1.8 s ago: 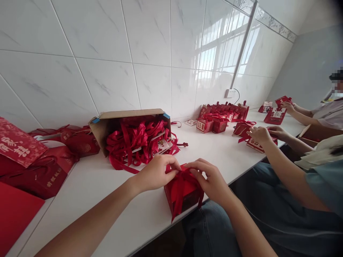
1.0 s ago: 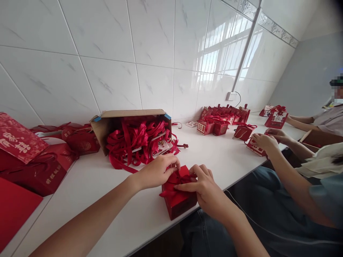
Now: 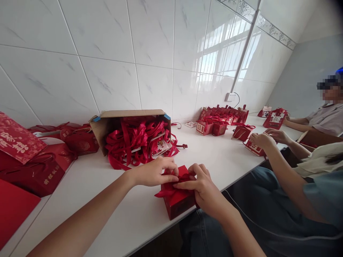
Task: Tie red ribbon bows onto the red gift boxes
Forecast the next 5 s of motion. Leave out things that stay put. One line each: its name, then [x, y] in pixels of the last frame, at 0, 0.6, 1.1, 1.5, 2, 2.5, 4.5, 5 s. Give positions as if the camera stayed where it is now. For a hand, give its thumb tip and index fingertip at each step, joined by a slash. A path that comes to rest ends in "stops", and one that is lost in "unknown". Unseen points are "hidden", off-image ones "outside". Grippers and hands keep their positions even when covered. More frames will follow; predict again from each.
red hexagonal gift box with ribbon bow: [178, 194] [179, 194] [179, 193] [180, 192] [181, 190] [185, 192] [219, 131] [219, 131]
plain red tapered gift box: [13, 210] [13, 210] [13, 210] [13, 210] [13, 210] [13, 210] [13, 210] [74, 198]
left hand: [179, 178]/[174, 180] [180, 177]/[170, 178] [183, 171]/[176, 174] [186, 175]/[180, 177] [186, 177]/[176, 176] [188, 181]/[177, 179] unknown
right hand: [193, 183]/[170, 185] [192, 183]/[171, 184] [193, 185]/[172, 186] [194, 176]/[189, 179] [199, 171]/[207, 179] [201, 172]/[214, 182] [205, 168]/[223, 156] [205, 169]/[220, 157]

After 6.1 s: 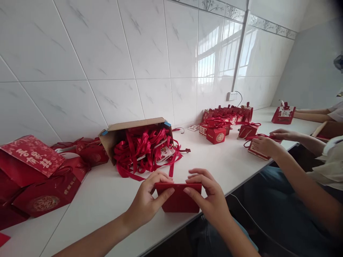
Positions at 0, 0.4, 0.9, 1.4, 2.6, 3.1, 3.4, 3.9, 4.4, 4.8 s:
plain red tapered gift box: [180, 197] [188, 190] [194, 194] [195, 207] [190, 212] [189, 197] [190, 199] [189, 201] [191, 199] [195, 198]
white wedding couple card: hidden hidden [162, 146] [164, 152] [189, 186] [189, 182] [189, 184] [189, 186] [190, 188] [193, 187]
left hand: [173, 188]/[172, 185] [166, 155]/[164, 157] [160, 149]/[164, 144] [153, 148]/[154, 138] [171, 168]/[177, 159] [182, 172]/[180, 169] [183, 173]/[182, 170] [184, 177]/[183, 176] [167, 151]/[166, 151] [164, 148]/[162, 148]
right hand: [186, 187]/[186, 183] [197, 176]/[195, 178] [207, 174]/[206, 175] [213, 173]/[214, 171] [207, 170]/[205, 174] [201, 168]/[201, 164] [195, 171]/[195, 170] [194, 179]/[197, 171] [195, 182]/[199, 183] [199, 183]/[201, 183]

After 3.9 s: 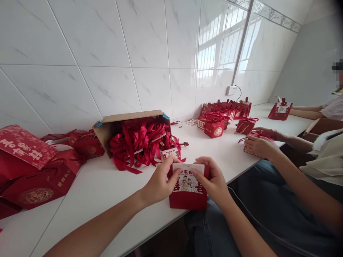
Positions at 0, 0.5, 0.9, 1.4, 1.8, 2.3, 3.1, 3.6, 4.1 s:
plain red tapered gift box: [188, 193] [189, 191] [193, 190] [194, 190] [186, 206] [190, 182] [190, 181] [190, 178] [191, 177]
white wedding couple card: [188, 178] [189, 180] [192, 179] [193, 178] [187, 199] [190, 171] [188, 171] [187, 167] [193, 162]
gold handle strap: hidden hidden hidden hidden [179, 142] [173, 132] [177, 137] [171, 138] [179, 147]
left hand: [184, 169]/[182, 169] [165, 144]/[164, 145] [162, 142]/[159, 142] [165, 140]/[164, 140] [183, 150]/[182, 152] [185, 150]/[184, 148] [187, 153]/[187, 152] [185, 159]/[183, 160] [184, 177]/[181, 179]
right hand: [193, 171]/[196, 164] [194, 174]/[198, 175] [198, 175]/[200, 175] [200, 175]/[201, 173] [197, 192]/[195, 191] [194, 167]/[198, 169] [191, 158]/[188, 154] [195, 156]/[187, 156] [197, 167]/[188, 171]

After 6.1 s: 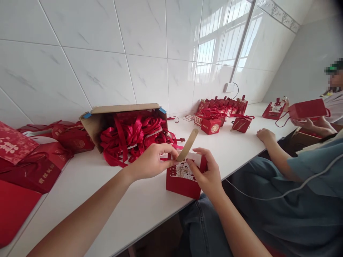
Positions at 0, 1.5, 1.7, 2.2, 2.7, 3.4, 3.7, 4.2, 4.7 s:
plain red tapered gift box: [184, 180] [187, 185] [185, 185] [176, 187] [178, 190] [179, 181] [184, 177] [183, 176] [182, 179]
white wedding couple card: [184, 168] [189, 173] [183, 174] [175, 182] [178, 181] [182, 179] stops
gold handle strap: [188, 145] [177, 199] [189, 171] [189, 158] [170, 213] [177, 161] [177, 172] stops
left hand: [181, 162]/[181, 162] [184, 158]/[186, 161] [187, 165]/[181, 163] [177, 168]/[174, 162] [160, 164]/[164, 168] [165, 168]/[188, 169] [174, 162]/[186, 161] [168, 167]/[185, 169] [171, 166]/[185, 168]
right hand: [190, 162]/[193, 153] [191, 166]/[196, 169] [187, 171]/[196, 171] [180, 180]/[190, 183] [183, 177]/[191, 184] [181, 181]/[188, 188] [180, 184]/[185, 191] stops

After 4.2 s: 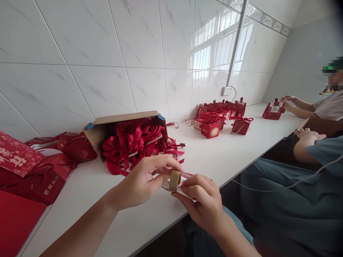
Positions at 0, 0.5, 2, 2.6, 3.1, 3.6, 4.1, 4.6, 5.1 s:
plain red tapered gift box: [181, 182] [179, 185] [190, 175] [190, 170] [190, 171] [183, 177] [188, 178] [189, 173] [196, 173]
white wedding couple card: [181, 184] [181, 186] [187, 180] [186, 175] [186, 174] [183, 178] [190, 182] [187, 175] [186, 173]
gold handle strap: [175, 181] [175, 180] [178, 182] [178, 195] [180, 201] [180, 190] [185, 184] [179, 184] [171, 188]
left hand: [166, 174]/[182, 175] [168, 173]/[182, 174] [179, 176]/[186, 182] [177, 192]/[186, 201] [177, 198]/[189, 205] [180, 189]/[187, 176] [186, 185]/[194, 176] [184, 184]/[189, 176] [174, 185]/[182, 180]
right hand: [179, 190]/[184, 197] [178, 191]/[183, 197] [183, 188]/[186, 194] [189, 184]/[191, 191] [190, 185]/[190, 189] [187, 185]/[189, 191] [190, 183]/[193, 191] [188, 182]/[190, 191] [188, 182]/[184, 190]

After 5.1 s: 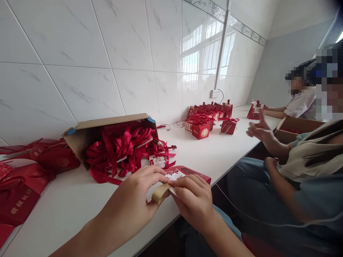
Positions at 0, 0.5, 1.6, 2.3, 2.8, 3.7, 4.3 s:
plain red tapered gift box: [185, 176] [185, 172] [185, 178] [179, 175] [183, 184] [185, 183] [177, 169]
white wedding couple card: [175, 177] [176, 175] [171, 180] [172, 177] [180, 183] [184, 174] [177, 160]
gold handle strap: [160, 193] [162, 193] [152, 202] [159, 189] [170, 178] [188, 163] [180, 144]
left hand: [163, 190]/[171, 184] [161, 189]/[171, 179] [161, 199]/[159, 197] [163, 188]/[165, 186] [170, 181]/[174, 173] [181, 183]/[178, 164] [177, 174]/[172, 161]
right hand: [177, 186]/[173, 195] [178, 183]/[174, 193] [167, 192]/[169, 205] [172, 184]/[174, 192] [175, 180]/[177, 177] [188, 167]/[186, 166] [186, 181]/[191, 164]

